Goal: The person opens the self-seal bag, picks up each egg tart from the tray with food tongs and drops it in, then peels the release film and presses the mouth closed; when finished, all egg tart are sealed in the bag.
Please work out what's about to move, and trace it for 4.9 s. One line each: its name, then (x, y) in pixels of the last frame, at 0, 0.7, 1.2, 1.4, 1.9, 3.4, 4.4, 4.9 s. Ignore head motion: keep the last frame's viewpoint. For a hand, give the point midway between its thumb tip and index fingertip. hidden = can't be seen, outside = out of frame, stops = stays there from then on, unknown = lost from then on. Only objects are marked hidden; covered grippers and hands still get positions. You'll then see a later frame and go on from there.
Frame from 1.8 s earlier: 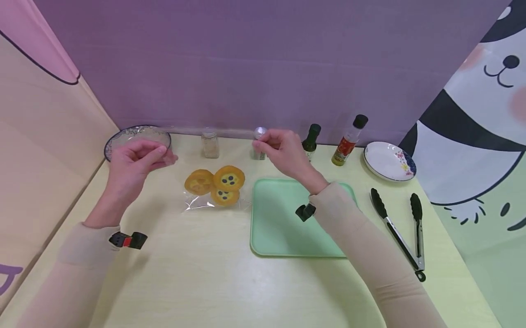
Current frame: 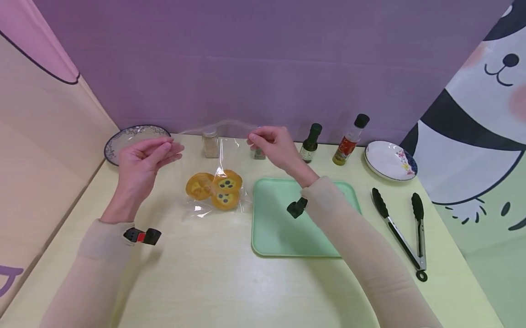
left hand: (166, 143) (172, 144) (173, 139) (175, 139) (177, 139) (181, 139) stops
right hand: (241, 139) (240, 132) (241, 123) (239, 120) (178, 142) (178, 130) stops

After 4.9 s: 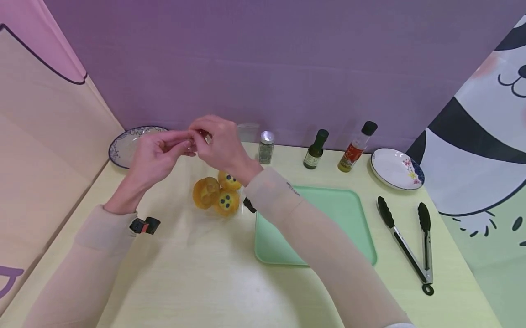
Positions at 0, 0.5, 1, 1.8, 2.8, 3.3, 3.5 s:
thin clear release film strip: hidden hidden hidden hidden (193, 135) (199, 124) (213, 118)
right hand: (184, 134) (185, 131) (185, 128) (185, 130) (188, 126) (197, 114) (213, 107)

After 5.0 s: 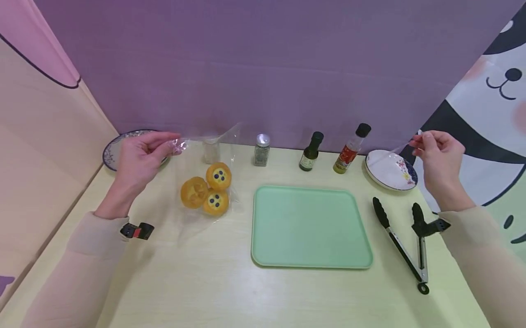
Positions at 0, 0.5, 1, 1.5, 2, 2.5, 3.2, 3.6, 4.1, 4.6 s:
thin clear release film strip: (398, 149) (456, 186) (407, 193) (412, 204) (417, 216) stops
left hand: (172, 142) (174, 142) (176, 141) (177, 140) (177, 141) (178, 141) (172, 140) (161, 141) (157, 145) (157, 144)
right hand: (408, 132) (454, 164) (389, 198) (372, 193) (316, 166) (252, 143) (236, 143) (240, 145) stops

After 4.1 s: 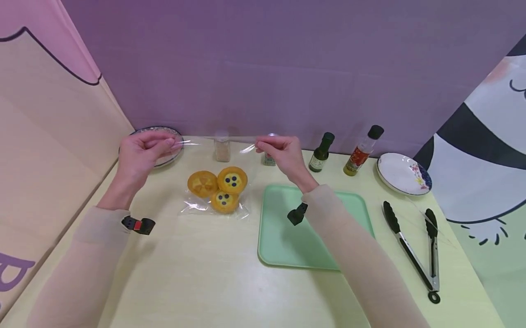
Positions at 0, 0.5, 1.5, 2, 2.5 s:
left hand: (171, 142) (170, 141) (174, 147) (175, 146) (184, 148)
right hand: (249, 143) (251, 143) (250, 145) (250, 146) (209, 160)

